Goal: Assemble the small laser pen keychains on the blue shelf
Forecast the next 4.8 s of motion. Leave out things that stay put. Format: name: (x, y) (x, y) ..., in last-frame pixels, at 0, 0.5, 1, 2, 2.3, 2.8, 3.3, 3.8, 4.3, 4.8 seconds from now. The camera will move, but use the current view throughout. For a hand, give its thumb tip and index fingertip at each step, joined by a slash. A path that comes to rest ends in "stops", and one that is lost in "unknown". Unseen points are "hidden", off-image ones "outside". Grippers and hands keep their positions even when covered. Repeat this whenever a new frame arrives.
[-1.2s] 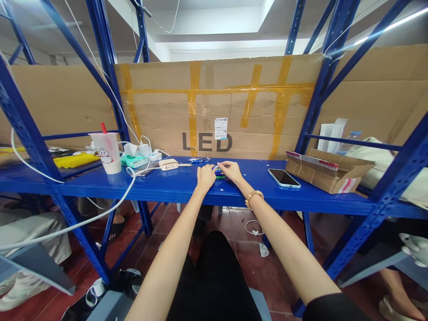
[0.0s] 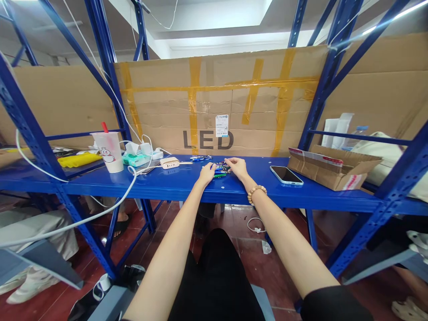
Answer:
left hand: (217, 166)/(216, 164) (218, 167)/(217, 163) (215, 165)/(221, 163) (217, 165)/(216, 166) (217, 165)/(216, 166) (217, 165)/(216, 165) (210, 166)/(214, 168) (197, 158)/(200, 159) (200, 160)/(199, 157) (200, 159)/(200, 159)

